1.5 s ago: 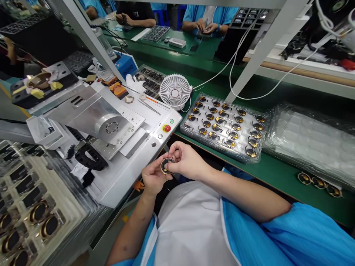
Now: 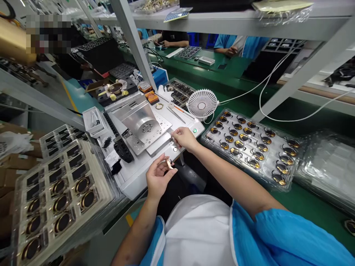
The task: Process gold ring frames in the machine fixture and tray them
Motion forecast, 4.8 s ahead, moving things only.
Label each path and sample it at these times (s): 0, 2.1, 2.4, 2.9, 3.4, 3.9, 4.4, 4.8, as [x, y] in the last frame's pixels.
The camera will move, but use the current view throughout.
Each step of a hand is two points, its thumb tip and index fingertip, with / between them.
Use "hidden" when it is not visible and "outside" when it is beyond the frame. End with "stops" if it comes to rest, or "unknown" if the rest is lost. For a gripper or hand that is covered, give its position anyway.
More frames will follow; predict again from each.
gold ring frame: [114, 88] [114, 88] [114, 88] [115, 90] [143, 89] [173, 134] [191, 160] [190, 172]
gold ring frame: [58, 188] hidden [55, 193] [69, 163] [118, 90] [100, 80] stops
left hand: [175, 170]/[164, 155] [69, 187]/[60, 184] [60, 190]/[59, 188] [66, 179]/[67, 177] [113, 92]/[118, 98] [130, 125]/[114, 92] [181, 176]/[180, 163] [191, 176]/[186, 165]

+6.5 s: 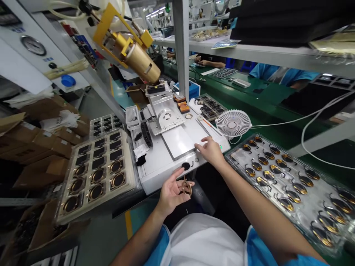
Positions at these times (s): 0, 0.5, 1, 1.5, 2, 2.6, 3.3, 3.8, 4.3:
gold ring frame: [186, 188] [200, 195] [198, 194] [189, 183] [189, 185] [188, 184] [174, 176] [181, 176] [183, 176]
round black display with flex cable: [186, 166] [198, 167] [199, 171] [193, 184] [189, 184] [189, 184] [174, 175] [181, 176] [182, 176]
left hand: [190, 198]/[184, 169] [208, 208]/[198, 174] [201, 205]/[197, 177] [190, 194]/[186, 175] [190, 197]/[183, 177] [189, 195]/[182, 177] [177, 180]/[174, 168] [188, 184]/[174, 163] [189, 184]/[177, 164]
right hand: [195, 146]/[199, 146] [197, 166]/[195, 166] [195, 172]/[196, 171] [190, 183]/[198, 183] [188, 186]/[195, 179] [185, 185]/[193, 178] [188, 146]/[196, 152] [182, 171]/[191, 173] [180, 176]/[189, 179]

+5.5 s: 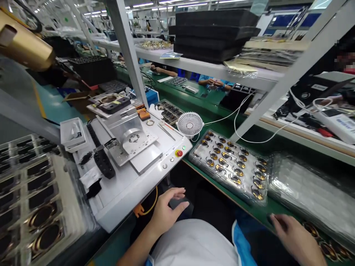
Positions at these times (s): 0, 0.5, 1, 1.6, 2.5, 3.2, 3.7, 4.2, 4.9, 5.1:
gold ring frame: [109, 100] [109, 100] [109, 100] [101, 87] hidden [177, 190] [166, 199] [172, 203] [153, 211] [147, 203]
gold ring frame: [42, 216] [42, 216] [43, 227] [91, 123] [103, 95] stops
round black display with flex cable: [205, 143] [205, 143] [205, 143] [205, 143] [205, 143] [205, 143] [197, 154] [183, 174] [150, 191] [137, 185]
left hand: [186, 203]/[185, 191] [138, 205]/[137, 192] [45, 226]/[50, 224] [78, 131]/[80, 136] [126, 183]/[118, 144] [176, 196]/[172, 185] [173, 209]/[167, 193] [176, 217]/[171, 190] [151, 218]/[154, 188] [146, 212]/[147, 185]

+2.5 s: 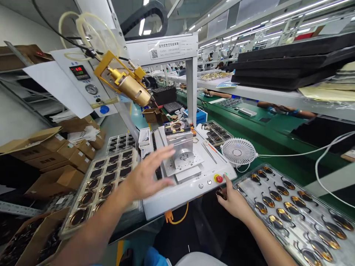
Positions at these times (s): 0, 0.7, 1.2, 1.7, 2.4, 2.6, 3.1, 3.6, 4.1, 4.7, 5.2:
gold ring frame: hidden [211, 211] [195, 216] [200, 222] [184, 216] [181, 206] [181, 209] [196, 217] [196, 217] [188, 206] [188, 208]
round black display with flex cable: [255, 178] [255, 178] [241, 187] [221, 199] [188, 196] [180, 187] [180, 187] [197, 189] [199, 193] [190, 206] [189, 205]
left hand: [175, 180]/[178, 152] [208, 218]/[206, 204] [203, 228]/[199, 210] [204, 237]/[204, 209] [183, 221]/[189, 198] [180, 213]/[184, 193] [184, 221]/[180, 190] [202, 233]/[196, 199] [197, 228]/[197, 200] [189, 218]/[184, 198] [190, 221]/[183, 200]
right hand: [219, 192]/[224, 175] [213, 216]/[212, 195] unknown

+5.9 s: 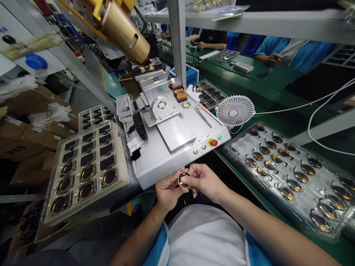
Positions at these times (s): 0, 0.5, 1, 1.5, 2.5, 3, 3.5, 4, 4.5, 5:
gold ring frame: [184, 180] [172, 169] [177, 169] [177, 169] [332, 233] hidden hidden hidden hidden hidden
gold ring frame: [146, 65] [146, 65] [146, 65] [146, 65] [146, 65] [146, 65] [146, 65] [162, 81] [169, 60] [184, 109]
gold ring frame: [87, 173] [87, 173] [87, 173] [87, 173] [87, 173] [87, 173] [88, 181] [85, 169] [120, 100] [156, 76]
round black display with flex cable: [184, 179] [170, 170] [175, 171] [176, 172] [338, 235] hidden hidden hidden hidden hidden
left hand: [187, 189]/[178, 173] [174, 174]/[171, 161] [183, 176]/[170, 156] [182, 177]/[171, 158] [224, 214]/[239, 207] unknown
right hand: [178, 180]/[189, 179] [187, 139]/[195, 143] [178, 168]/[187, 169] [177, 172]/[184, 173] [322, 231]/[329, 241] unknown

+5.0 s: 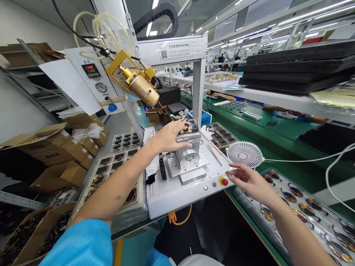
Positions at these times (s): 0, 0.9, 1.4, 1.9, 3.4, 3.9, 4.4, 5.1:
gold ring frame: [201, 153] [219, 213] [216, 212] [211, 219] [200, 214] [215, 224] [210, 225] [205, 208]
gold ring frame: [183, 124] [179, 115] stops
round black display with flex cable: [268, 177] [268, 177] [268, 177] [270, 176] [199, 189] [215, 190] [216, 199] [211, 210]
left hand: [192, 147]/[188, 129] [215, 214]/[214, 202] [217, 218]/[212, 204] [211, 222]/[207, 210] [201, 225]/[196, 192] [217, 240]/[213, 201] [215, 244]/[216, 207] [205, 221]/[201, 200]
right hand: [227, 176]/[227, 167] [217, 232]/[216, 195] [251, 184]/[251, 179] [271, 177]/[267, 174] [206, 170]/[210, 171] [214, 192]/[209, 190] [213, 203]/[212, 200] [208, 208]/[214, 211]

